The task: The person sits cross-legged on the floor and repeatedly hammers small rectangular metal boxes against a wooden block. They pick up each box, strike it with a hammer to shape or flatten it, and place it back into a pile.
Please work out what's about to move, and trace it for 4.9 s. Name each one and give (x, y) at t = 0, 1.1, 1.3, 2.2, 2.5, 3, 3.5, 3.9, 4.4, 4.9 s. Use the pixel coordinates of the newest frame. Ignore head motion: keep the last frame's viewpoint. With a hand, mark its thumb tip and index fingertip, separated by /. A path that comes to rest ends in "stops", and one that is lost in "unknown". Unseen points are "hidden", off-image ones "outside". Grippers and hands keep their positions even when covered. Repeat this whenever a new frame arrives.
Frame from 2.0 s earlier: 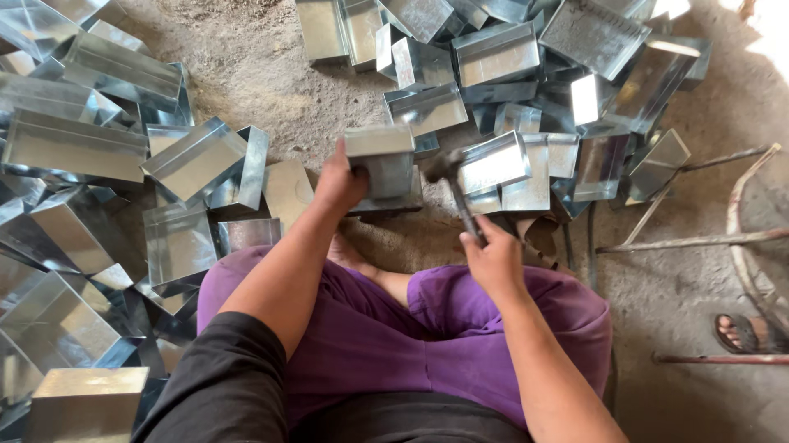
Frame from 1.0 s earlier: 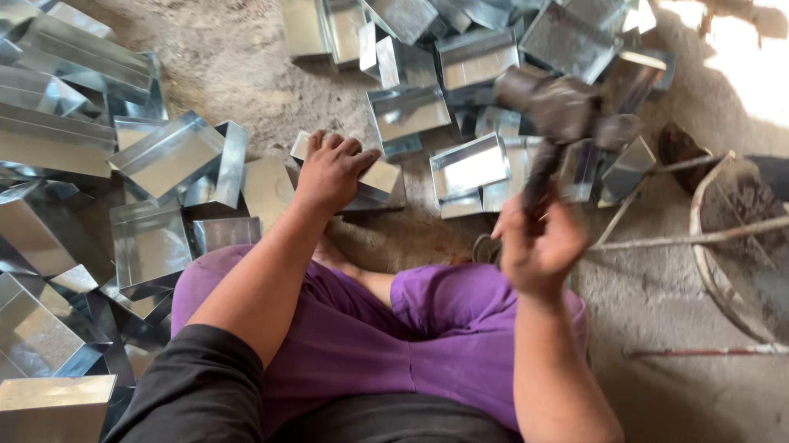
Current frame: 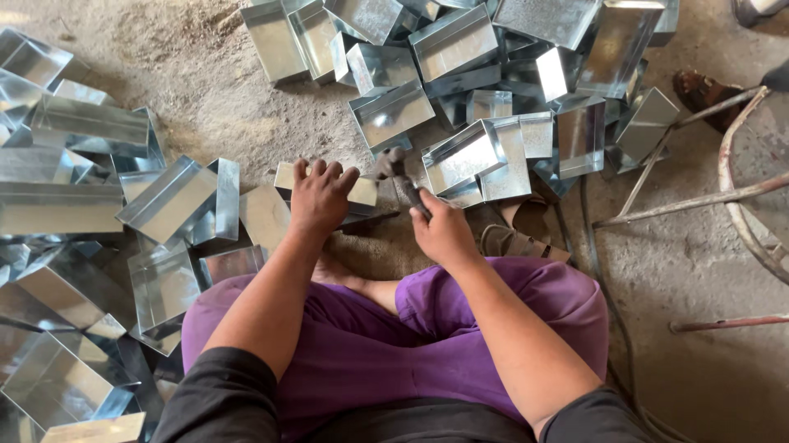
ball-peen hammer: (404, 185) (434, 167) (446, 173) (426, 187) (387, 206) (532, 167) (401, 188) (409, 184) (420, 235) (440, 289)
shiny rectangular metal box: (328, 190) (379, 183) (335, 190) (328, 194) (325, 194) (325, 219) (323, 220) (323, 217) (323, 223) (400, 222)
left hand: (339, 184)/(353, 175) (342, 182)/(346, 162) (333, 187)/(348, 175) (345, 232)/(328, 158) (338, 232)/(332, 159) (334, 205)/(294, 175) (333, 207)/(296, 178) (334, 204)/(298, 176) (343, 216)/(309, 170) (423, 272)/(441, 185)
right hand: (412, 209)/(416, 191) (436, 195)/(444, 180) (447, 203)/(452, 193) (429, 215)/(434, 202) (396, 223)/(401, 210) (489, 211)/(506, 176) (407, 215)/(410, 197) (414, 209)/(419, 196) (410, 239)/(418, 236) (400, 245)/(400, 230)

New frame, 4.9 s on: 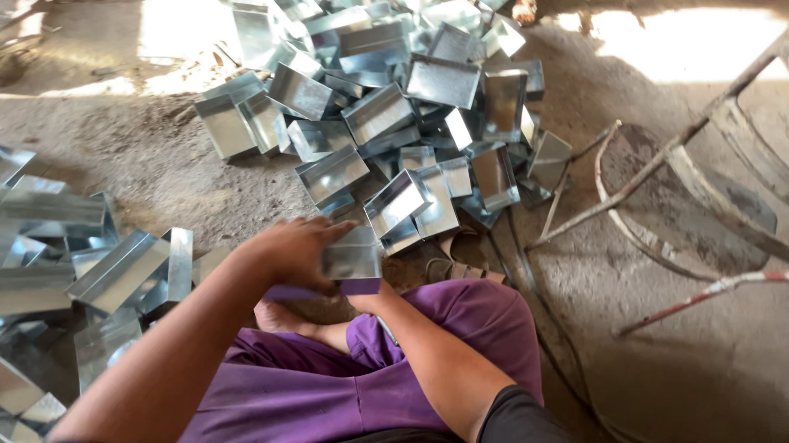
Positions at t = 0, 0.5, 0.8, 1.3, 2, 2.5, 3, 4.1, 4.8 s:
ball-peen hammer: (385, 325) (355, 279) (367, 280) (366, 281) (365, 279) (360, 262) (358, 267) (327, 244) (345, 253)
shiny rectangular metal box: (333, 261) (322, 122) stops
shiny rectangular metal box: (120, 273) (120, 273) (120, 273) (120, 273) (204, 226) (270, 244) (271, 245) (267, 242) (275, 255)
left hand: (342, 292)/(355, 220) (267, 241)/(241, 194) (231, 300)/(204, 283) (171, 288)/(157, 280) (209, 238)/(209, 240) (273, 272)/(271, 260) (293, 274)/(264, 219) (289, 273)/(262, 221) (295, 270)/(260, 233)
right hand: (342, 288)/(341, 274) (348, 294)/(358, 267) (354, 291)/(365, 265) (354, 291)/(364, 269) (348, 279)/(357, 279) (351, 264)/(360, 264) (352, 273)/(360, 269) (329, 252)/(333, 241) (348, 267)/(356, 263)

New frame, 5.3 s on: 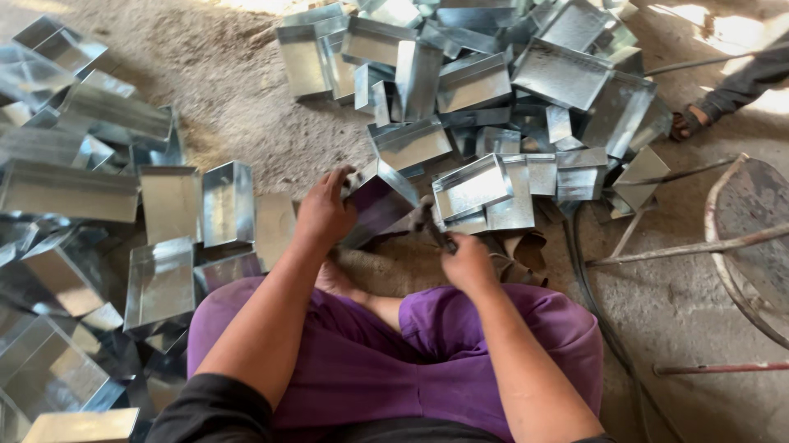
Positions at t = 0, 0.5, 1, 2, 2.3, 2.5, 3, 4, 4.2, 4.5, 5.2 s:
ball-peen hammer: (436, 231) (638, 166) (402, 155) (435, 200) (438, 199) (541, 157) (387, 169) (475, 205) (475, 204) (502, 194) (437, 217)
shiny rectangular metal box: (374, 203) (384, 209) (381, 209) (330, 206) (338, 210) (382, 200) (387, 198) (349, 209) (345, 208) (360, 204) (386, 189)
left hand: (346, 204)/(350, 177) (358, 203)/(355, 184) (355, 203)/(356, 184) (349, 203)/(356, 197) (351, 202)/(357, 189) (357, 198)/(351, 173) (360, 202)/(357, 183) (358, 204)/(345, 173) (372, 226)/(345, 171) (374, 236)/(354, 167) (388, 227)/(356, 164)
right hand: (440, 250)/(444, 238) (581, 211)/(593, 181) (407, 186)/(419, 156) (429, 223)/(435, 208) (438, 215)/(446, 204) (526, 202)/(523, 200) (397, 198)/(397, 172) (467, 223)/(468, 213) (468, 223)/(470, 213) (491, 223)/(492, 214) (440, 239)/(446, 225)

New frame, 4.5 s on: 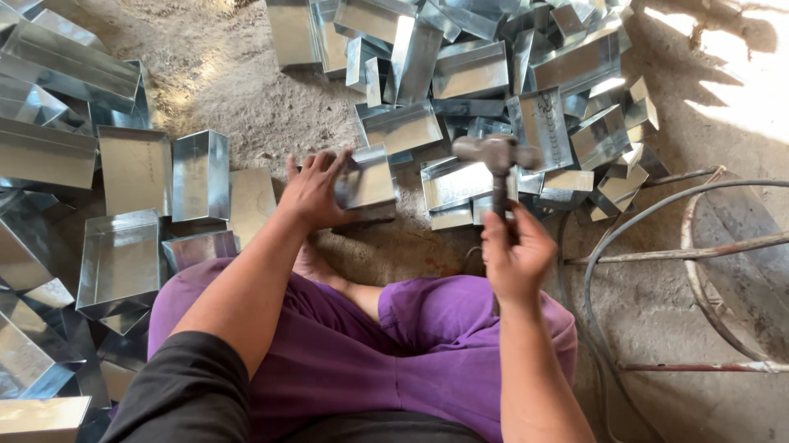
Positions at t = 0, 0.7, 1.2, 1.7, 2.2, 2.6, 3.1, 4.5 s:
ball-peen hammer: (501, 187) (432, 205) (440, 202) (690, 232) (429, 193) (427, 199) (401, 203) (414, 200)
shiny rectangular metal box: (348, 186) (376, 172) (369, 168) (326, 204) (313, 208) (326, 195) (321, 187) (312, 191)
left hand: (360, 220)/(345, 146) (376, 211)/(347, 143) (373, 210)/(343, 144) (334, 198)/(302, 160) (318, 201)/(286, 167) (336, 218)/(307, 153) (323, 222)/(323, 157) (315, 186)/(326, 176)
right hand: (488, 217)/(489, 207) (434, 228)/(440, 214) (439, 225)/(438, 222) (617, 255)/(632, 215) (421, 212)/(425, 209) (425, 215)/(430, 207) (401, 220)/(408, 211) (414, 217)/(421, 211)

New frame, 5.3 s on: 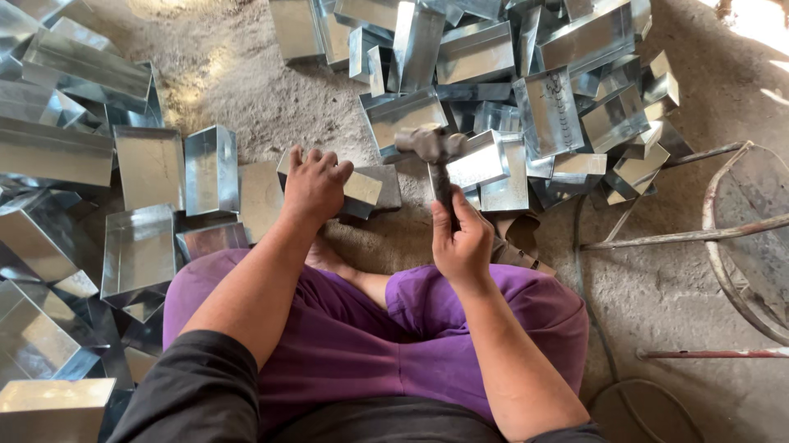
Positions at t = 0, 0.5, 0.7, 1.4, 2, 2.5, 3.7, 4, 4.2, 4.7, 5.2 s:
ball-peen hammer: (440, 178) (425, 194) (433, 184) (425, 183) (413, 199) (474, 169) (451, 198) (495, 150) (668, 204) (387, 128) (407, 163)
shiny rectangular metal box: (333, 185) (333, 193) (339, 188) (336, 184) (334, 178) (338, 193) (354, 189) (385, 177) (391, 172) (398, 171) (384, 172)
left hand: (335, 177)/(343, 174) (335, 170)/(343, 162) (360, 199)/(337, 151) (334, 218)/(339, 148) (336, 217)/(331, 144) (349, 204)/(320, 144) (339, 167)/(338, 162) (349, 175)/(352, 155) (350, 177)/(349, 158) (356, 181)/(352, 152) (345, 176)/(343, 160)
right hand: (434, 206)/(437, 194) (427, 209)/(435, 201) (433, 204)/(437, 196) (424, 200)/(431, 191) (410, 215)/(420, 210) (470, 198)/(469, 189) (443, 208)/(442, 216) (485, 194)/(493, 175) (638, 198)/(663, 156) (398, 170)/(409, 135) (414, 194)/(424, 171)

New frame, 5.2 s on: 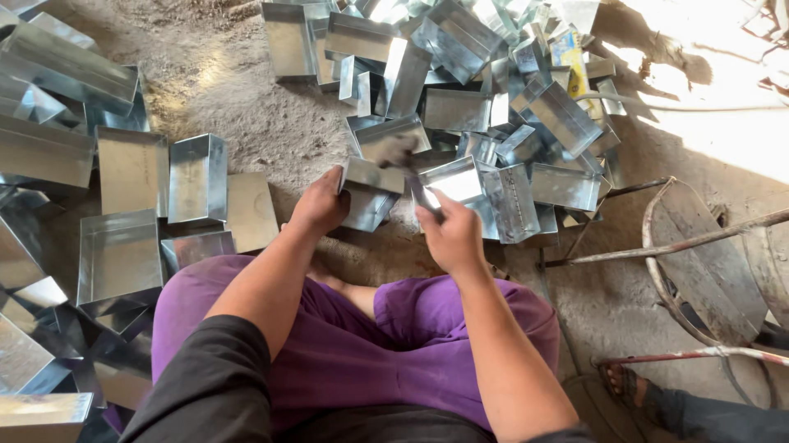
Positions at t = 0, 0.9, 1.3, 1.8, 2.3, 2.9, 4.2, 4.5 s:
ball-peen hammer: (413, 182) (403, 282) (399, 287) (401, 284) (412, 281) (420, 290) (415, 231) (416, 231)
shiny rectangular metal box: (370, 193) (346, 197) (340, 209) (533, 146) (548, 159) stops
shiny rectangular metal box: (197, 178) (197, 178) (197, 178) (197, 178) (197, 178) (233, 183) (319, 191) (326, 189)
left hand: (344, 192)/(342, 177) (340, 189)/(337, 178) (356, 206)/(329, 206) (530, 179)/(518, 186) (256, 203)/(237, 189) (251, 212)/(228, 201) (305, 230)/(307, 220) (366, 220)/(340, 152)
right hand: (418, 210)/(427, 191) (395, 282)/(396, 285) (385, 285)/(388, 283) (390, 280)/(397, 289) (399, 279)/(407, 283) (408, 287)/(411, 292) (414, 248)/(422, 223) (415, 248)/(423, 224)

